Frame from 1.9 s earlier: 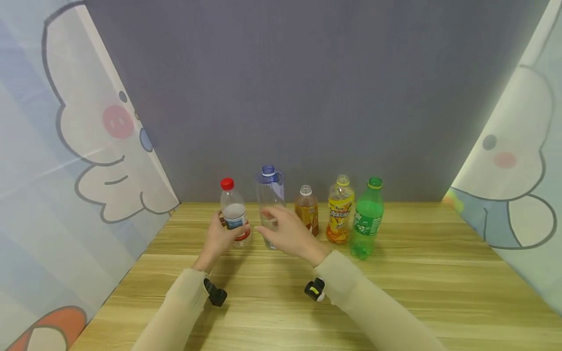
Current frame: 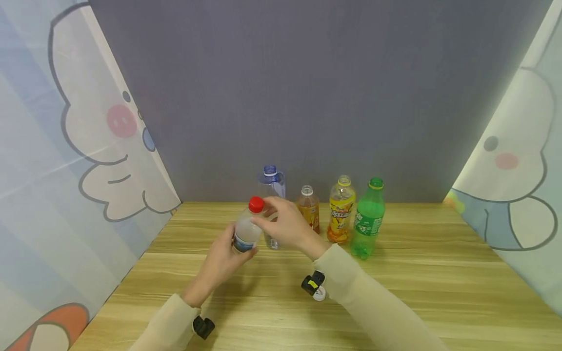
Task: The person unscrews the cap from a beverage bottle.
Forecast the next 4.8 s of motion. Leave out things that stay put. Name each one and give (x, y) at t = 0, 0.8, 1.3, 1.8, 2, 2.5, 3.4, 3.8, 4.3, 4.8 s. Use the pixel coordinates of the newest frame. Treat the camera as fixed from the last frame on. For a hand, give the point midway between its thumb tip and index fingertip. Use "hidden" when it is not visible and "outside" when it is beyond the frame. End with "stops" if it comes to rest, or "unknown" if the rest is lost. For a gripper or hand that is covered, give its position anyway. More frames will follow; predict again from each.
clear water bottle with red, white and blue label: (247, 231) (260, 237) (272, 240) (279, 243) (281, 245) stops
red bottle cap: (256, 204) (288, 213) (307, 214) (311, 215) (311, 216) stops
left hand: (246, 241) (255, 245) (268, 247) (276, 251) (278, 255) (277, 253) (279, 258) stops
right hand: (250, 215) (279, 222) (301, 224) (305, 227) (306, 228) (307, 228) (305, 227) (302, 219) (309, 228) (306, 224)

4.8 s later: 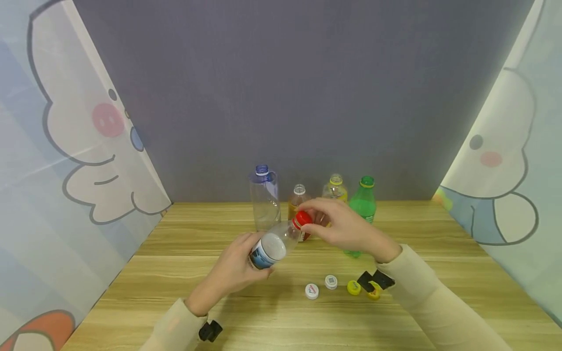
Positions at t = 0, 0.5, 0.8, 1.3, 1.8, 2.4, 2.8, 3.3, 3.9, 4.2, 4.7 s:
clear water bottle with red, white and blue label: (270, 248) (272, 247) (273, 248) (273, 248) (274, 249) (273, 249) (268, 246) (260, 237) (247, 229) (243, 226) (237, 221)
red bottle cap: (302, 218) (302, 219) (304, 217) (306, 220) (305, 220) (306, 220) (311, 219) (305, 241) (298, 265) (295, 273) (293, 282)
left hand: (270, 258) (271, 257) (272, 258) (272, 259) (273, 259) (272, 260) (267, 257) (260, 249) (249, 240) (245, 236) (240, 230)
right hand: (298, 223) (301, 222) (300, 224) (303, 226) (299, 220) (300, 226) (305, 224) (301, 250) (294, 274) (291, 282) (289, 295)

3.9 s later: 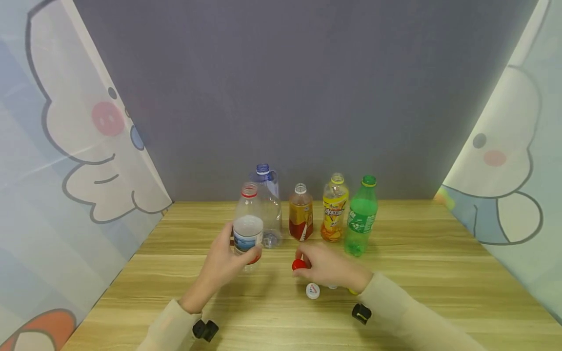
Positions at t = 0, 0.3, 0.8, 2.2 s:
clear water bottle with red, white and blue label: (248, 228) (243, 225) (237, 220) (230, 218)
red bottle cap: (299, 265) (296, 273) (293, 282) (294, 288)
left hand: (250, 240) (246, 236) (240, 230) (232, 224)
right hand: (294, 274) (292, 282) (289, 295) (301, 270)

